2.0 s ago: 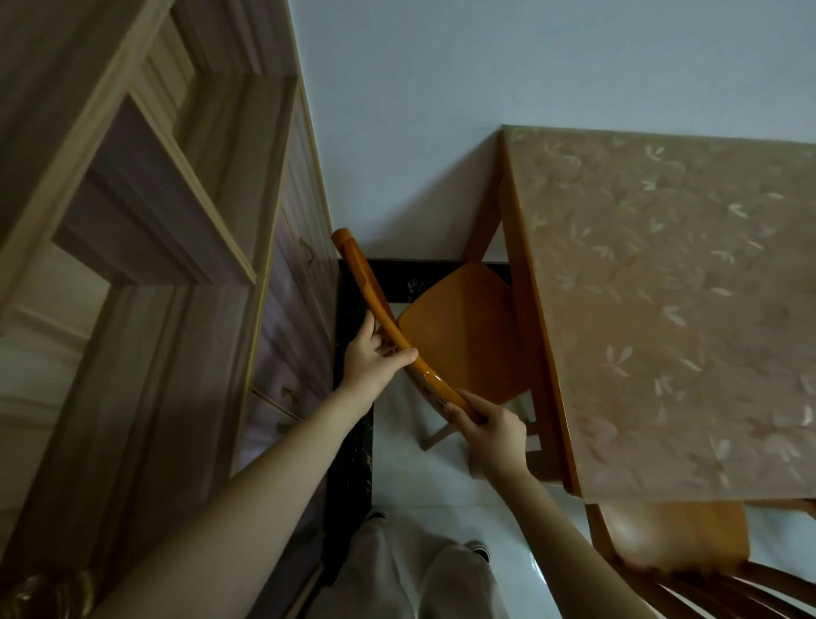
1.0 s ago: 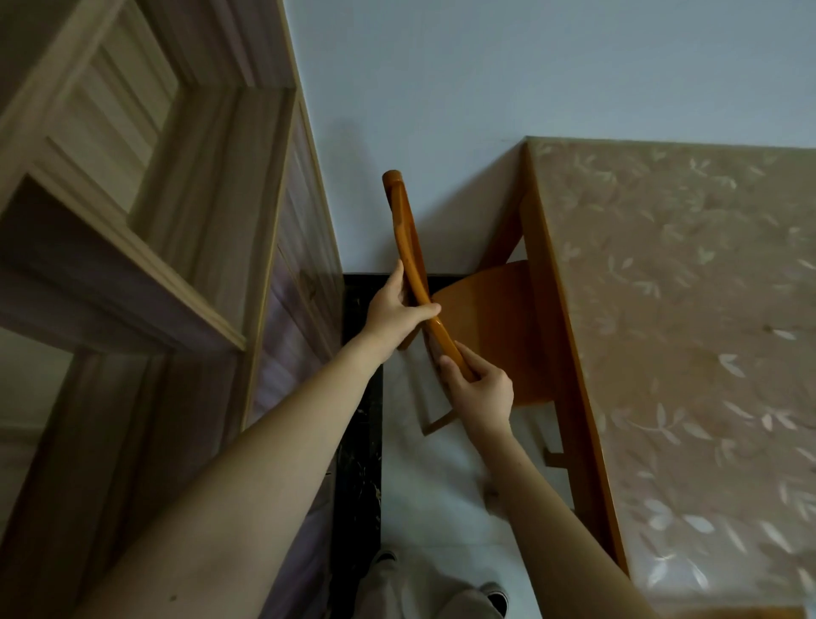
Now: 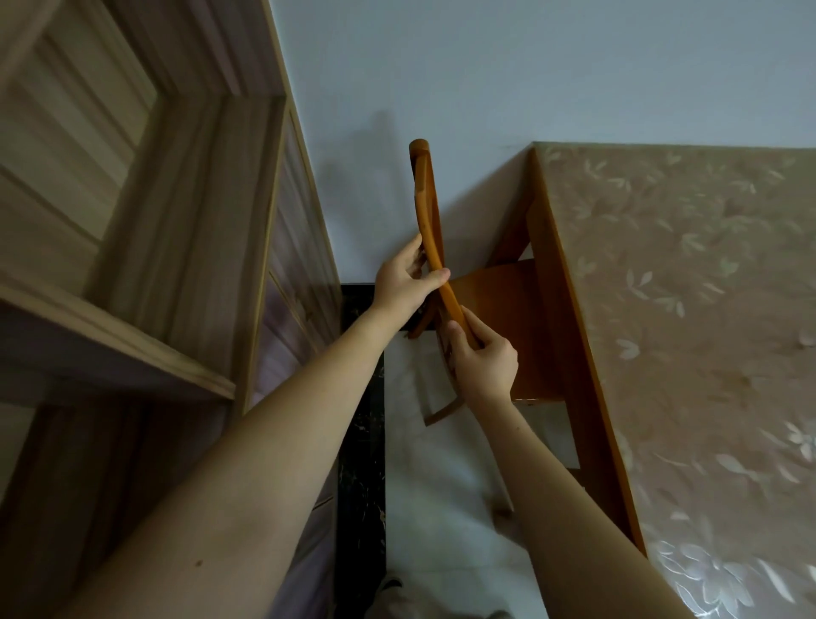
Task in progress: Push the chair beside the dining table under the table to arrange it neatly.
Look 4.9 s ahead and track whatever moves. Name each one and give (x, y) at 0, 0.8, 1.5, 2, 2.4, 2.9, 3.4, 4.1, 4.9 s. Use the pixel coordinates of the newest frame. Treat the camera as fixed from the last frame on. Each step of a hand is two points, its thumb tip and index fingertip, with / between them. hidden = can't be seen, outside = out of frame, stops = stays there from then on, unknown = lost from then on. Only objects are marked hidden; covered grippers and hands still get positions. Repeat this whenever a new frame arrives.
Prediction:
wooden slat-back chair: outside outside outside outside outside (746, 618) outside (766, 587) (782, 552)
left hand: (448, 271)/(424, 236) outside/(721, 512) outside outside outside outside outside outside outside
right hand: (454, 321)/(464, 306) outside outside outside outside outside outside outside outside

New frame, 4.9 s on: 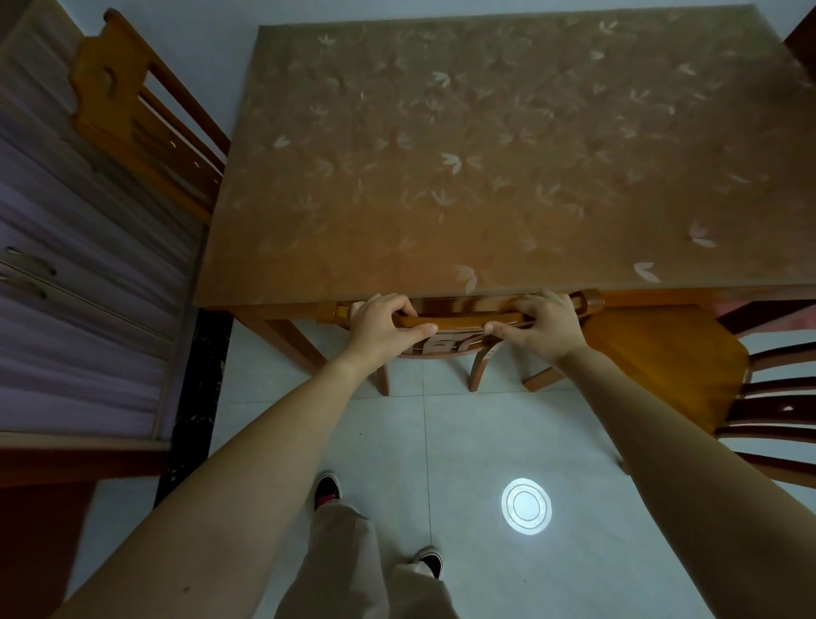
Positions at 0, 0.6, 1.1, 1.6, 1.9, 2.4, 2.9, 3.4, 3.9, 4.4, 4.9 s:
wooden slat-back chair: (727, 389) (727, 389) (727, 389) (727, 389) (727, 389) (727, 389) (727, 389) (727, 389) (757, 378) stops
left hand: (436, 320)/(414, 322) (442, 310)/(420, 313) (440, 323)/(451, 287) (491, 515)/(510, 481) outside/(678, 606) outside outside outside outside outside outside
right hand: (485, 320)/(498, 320) (488, 310)/(503, 304) (497, 364)/(521, 334) (569, 618)/(602, 587) outside outside outside outside outside outside outside

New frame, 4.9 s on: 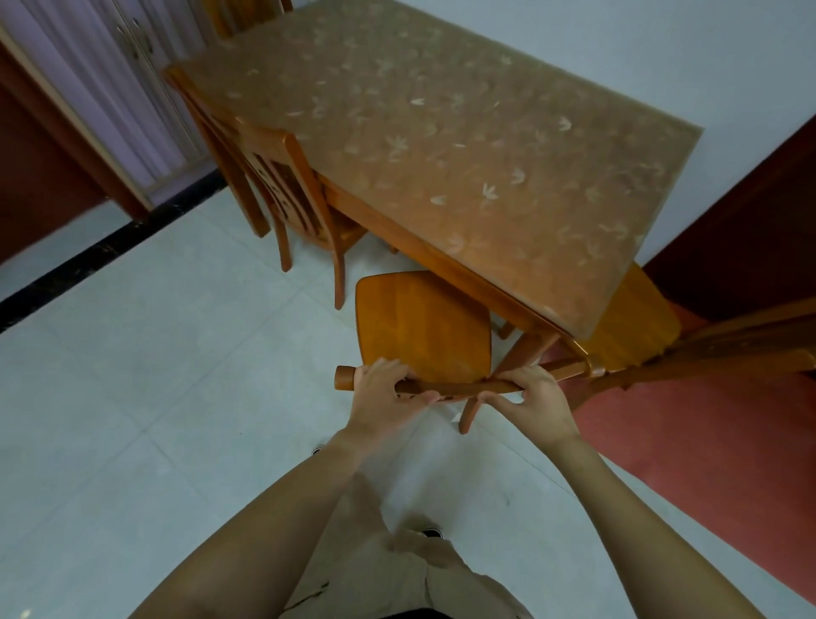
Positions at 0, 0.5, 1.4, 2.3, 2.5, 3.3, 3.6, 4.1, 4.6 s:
wooden slat-back chair: (436, 364) (423, 343) (385, 286) (394, 246) (392, 245) (424, 228) stops
left hand: (438, 387)/(418, 388) (395, 342)/(382, 340) (336, 236)/(334, 233) (361, 191)/(361, 190) (360, 189)/(359, 188) (475, 310)/(499, 286) (577, 456)/(593, 434) (804, 480)/(807, 460) outside
right hand: (480, 392)/(489, 386) (441, 353)/(452, 347) (370, 256)/(387, 263) (392, 218)/(406, 222) (391, 217)/(405, 221) (516, 351)/(540, 332) (633, 522)/(650, 498) outside outside

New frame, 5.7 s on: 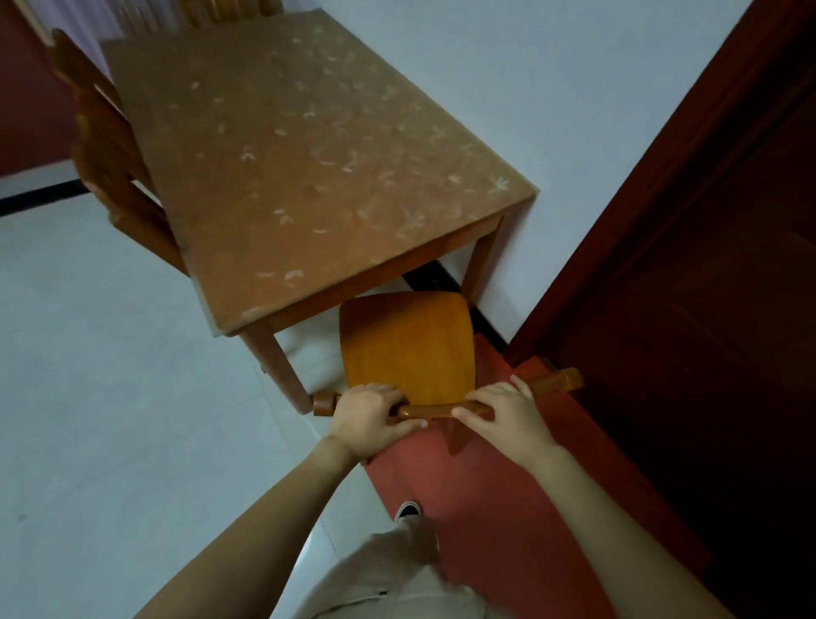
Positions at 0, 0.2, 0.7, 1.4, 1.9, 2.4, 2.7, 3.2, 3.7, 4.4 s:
wooden slat-back chair: (421, 383) (420, 386) (426, 373) (448, 331) (463, 322) (477, 313) (483, 305) (481, 296) (475, 286) (468, 281)
left hand: (428, 420)/(400, 416) (425, 417)/(403, 410) (436, 392)/(414, 382) (478, 329)/(452, 329) (505, 322)/(477, 322) (534, 296)/(507, 308) (543, 281)/(518, 296) (549, 264)/(523, 281) (533, 248)/(509, 264) (521, 243)/(500, 253)
right hand: (453, 410)/(461, 397) (457, 413)/(460, 399) (466, 390)/(470, 378) (502, 328)/(504, 316) (534, 315)/(531, 306) (558, 292)/(555, 285) (569, 273)/(563, 270) (570, 255)/(561, 252) (559, 236)/(546, 237) (542, 237)/(535, 231)

